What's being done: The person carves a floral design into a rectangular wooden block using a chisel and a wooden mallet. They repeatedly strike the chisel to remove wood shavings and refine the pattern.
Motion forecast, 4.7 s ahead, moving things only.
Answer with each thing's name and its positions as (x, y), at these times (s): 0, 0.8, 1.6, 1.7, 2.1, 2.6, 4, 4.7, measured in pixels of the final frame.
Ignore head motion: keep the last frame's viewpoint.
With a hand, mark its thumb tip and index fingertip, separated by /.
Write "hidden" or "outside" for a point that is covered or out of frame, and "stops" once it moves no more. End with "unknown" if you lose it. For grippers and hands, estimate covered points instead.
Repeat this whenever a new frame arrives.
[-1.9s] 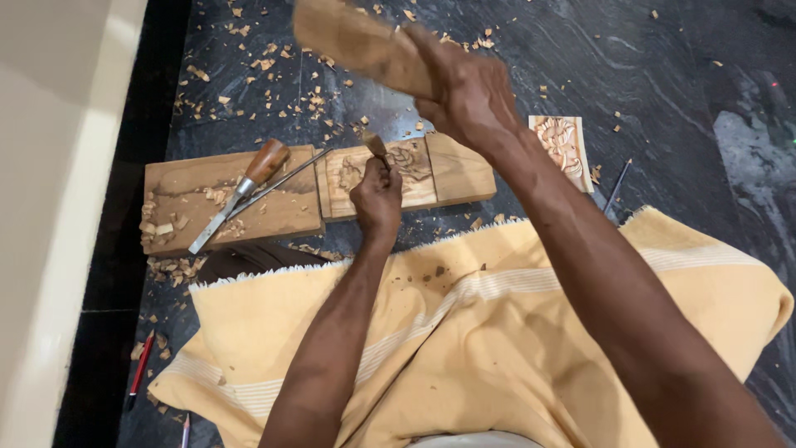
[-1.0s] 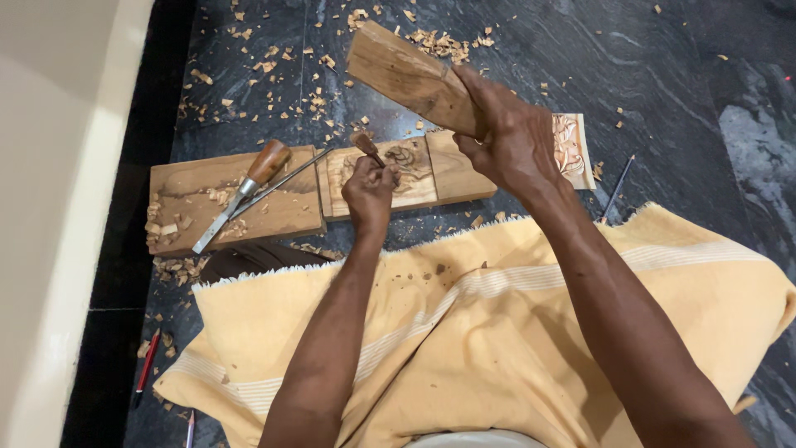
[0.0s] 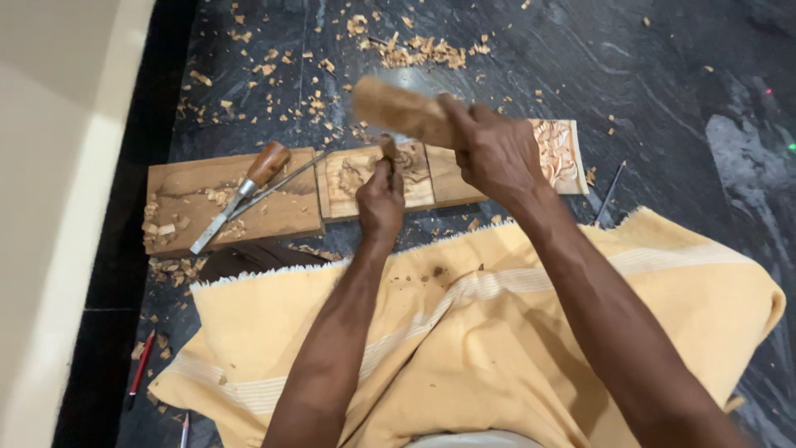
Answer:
wooden mallet: (413, 116) (462, 102) (400, 77) (400, 91) (416, 102) (467, 112) (448, 105) (431, 99)
small chisel with dark handle: (391, 154) (376, 155) (385, 150) (386, 150) (371, 152) (382, 150) (363, 149) (380, 154)
right hand: (465, 144)/(444, 98) (470, 167)/(499, 100) (440, 121)/(433, 56) (450, 117)/(427, 71) (456, 147)/(452, 86) (480, 175)/(500, 108) (471, 167)/(485, 98) (462, 162)/(472, 91)

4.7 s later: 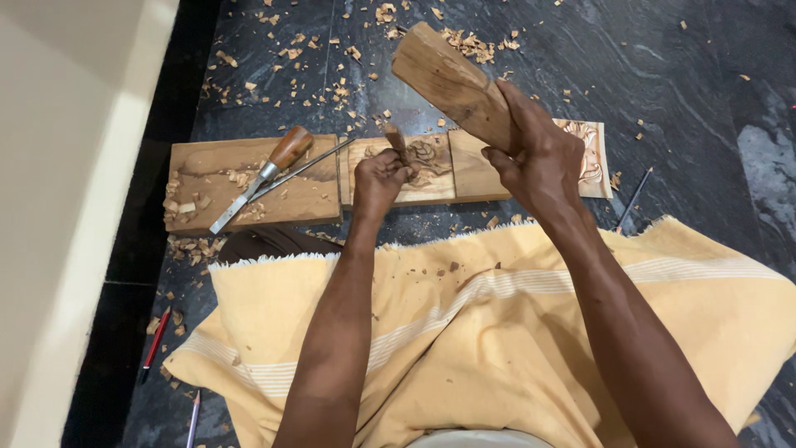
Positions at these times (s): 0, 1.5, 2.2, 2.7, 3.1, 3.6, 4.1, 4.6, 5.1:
wooden mallet: (458, 90) (439, 116) (515, 187) (509, 186) (551, 197) (537, 219) (530, 162) (508, 146) (510, 143)
small chisel with dark handle: (398, 144) (409, 147) (362, 137) (378, 128) (442, 235) (432, 234) stops
wide chisel with orange-brown handle: (266, 173) (266, 173) (266, 173) (266, 173) (266, 173) (263, 176) (253, 152) (302, 117) (337, 134)
left hand: (412, 169)/(413, 160) (409, 170)/(418, 161) (377, 154)/(381, 151) (383, 146)/(385, 139) (427, 235)/(439, 235) (298, 162)/(253, 125) (260, 142)/(253, 125) (254, 63)/(257, 60) (298, 97)/(300, 108)
right hand: (484, 157)/(502, 84) (487, 144)/(470, 105) (507, 227)/(516, 209) (492, 228)/(499, 221) (533, 240)/(537, 237) (517, 282)/(518, 257) (500, 224)/(526, 199) (478, 210)/(495, 182) (480, 208)/(498, 183)

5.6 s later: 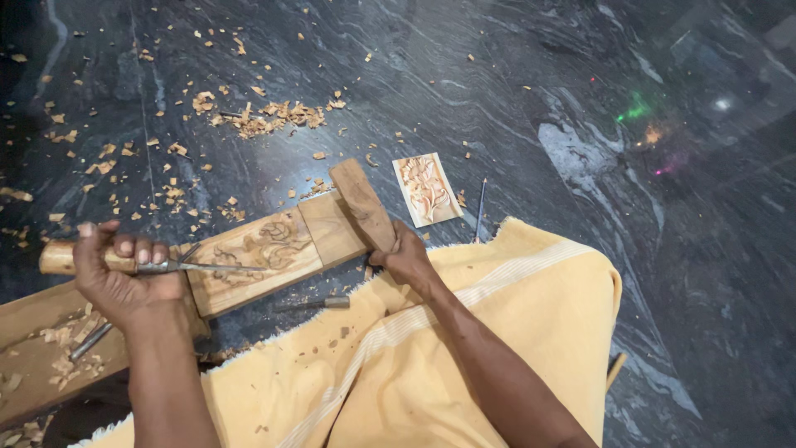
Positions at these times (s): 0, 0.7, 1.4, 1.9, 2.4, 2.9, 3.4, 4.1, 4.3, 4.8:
wooden mallet: (366, 209) (457, 211) (395, 211) (356, 228) (356, 228) (356, 228) (356, 228) (395, 223) (413, 224) (542, 202)
wide chisel with orange-brown handle: (152, 264) (195, 259) (88, 290) (3, 318) (26, 313) (24, 315) (108, 280) (291, 213) (340, 225) (368, 218)
wooden block with floral carving: (280, 254) (280, 254) (280, 254) (260, 241) (293, 230) (288, 262) (294, 273) stops
left hand: (78, 230)/(105, 235) (129, 225)/(160, 225) outside/(36, 253) outside outside outside (71, 230)/(68, 220) (349, 195)/(314, 151) (408, 204)/(392, 169) (434, 195)/(419, 192)
right hand: (371, 259)/(379, 232) (455, 245)/(458, 235) (412, 242)/(433, 224) (302, 275)/(261, 196) (308, 233)/(327, 223) (336, 293)/(300, 211) (360, 262)/(365, 203) (410, 257)/(418, 242) (437, 239)/(434, 237) (548, 222)/(553, 215)

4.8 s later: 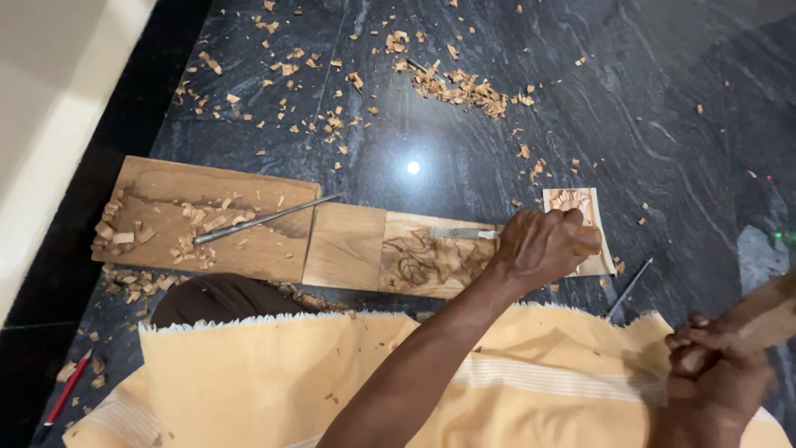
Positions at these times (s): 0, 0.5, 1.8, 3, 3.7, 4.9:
wooden mallet: (752, 321) (758, 309) (611, 244) (590, 243) (583, 244) (695, 273)
wide chisel with orange-brown handle: (510, 236) (508, 238) (489, 227) (486, 225) (484, 224) (519, 238)
left hand: (587, 243)/(570, 232) (562, 242)/(564, 235) (539, 225)/(542, 215) (531, 226)/(535, 219) (528, 224)/(532, 216) (586, 249)/(602, 243)
right hand: (706, 331)/(715, 326) (689, 309)/(701, 322) (568, 283)/(594, 276) (561, 285)/(591, 267) (553, 281)/(584, 264) (634, 272)/(634, 287)

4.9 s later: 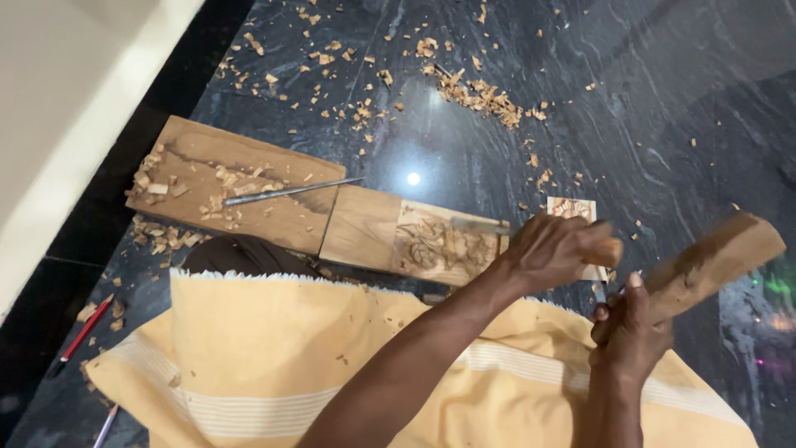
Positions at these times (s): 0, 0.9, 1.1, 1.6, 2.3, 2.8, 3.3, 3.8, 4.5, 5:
wooden mallet: (699, 274) (674, 272) (678, 272) (622, 217) (635, 223) (595, 218) (658, 227) (617, 229) (610, 232) (594, 219)
wide chisel with orange-brown handle: (532, 239) (503, 223) (501, 221) (500, 214) (498, 215) (489, 213) (509, 225) (498, 221) (493, 220) (489, 210)
left hand: (593, 255)/(609, 251) (572, 235)/(556, 213) (571, 228)/(555, 209) (548, 207)/(549, 197) (547, 211)/(550, 196) (536, 209)/(540, 195) (562, 230)/(564, 214) (542, 221)/(544, 213) (539, 221)/(541, 212) (533, 209)/(535, 200)
right hand: (635, 280)/(633, 295) (610, 284)/(622, 296) (608, 283)/(623, 291) (585, 258)/(624, 241) (574, 263)/(612, 247) (565, 262)/(604, 241) (590, 256)/(631, 243) (567, 266)/(609, 245) (560, 268)/(599, 252) (553, 257)/(595, 238)

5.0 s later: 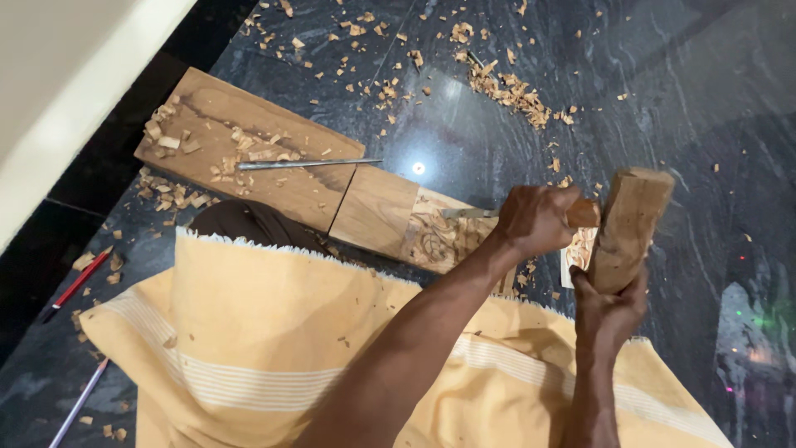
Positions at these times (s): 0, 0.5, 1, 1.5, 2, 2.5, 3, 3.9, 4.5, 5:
wooden mallet: (626, 235) (645, 222) (641, 200) (719, 275) (729, 283) (725, 280) (619, 263) (654, 274) (664, 271) (618, 243)
wide chisel with orange-brown handle: (517, 213) (512, 207) (506, 203) (551, 245) (532, 238) (529, 237) (521, 238) (541, 248) (529, 228) (521, 221)
left hand: (563, 217)/(567, 209) (559, 205)/(562, 193) (564, 195)/(559, 184) (582, 284)/(613, 265) (581, 250)/(586, 241) (573, 247)/(576, 235) (569, 252)/(570, 242) (591, 288)/(586, 263) (567, 232)/(570, 233) (568, 218)/(569, 216)
right hand: (577, 268)/(623, 254) (577, 258)/(626, 235) (584, 241)/(635, 211) (648, 299)/(679, 292) (661, 296)/(684, 292) (660, 293)/(680, 293) (576, 297)/(595, 294) (600, 298)/(615, 298) (604, 294)/(625, 297) (583, 282)/(611, 266)

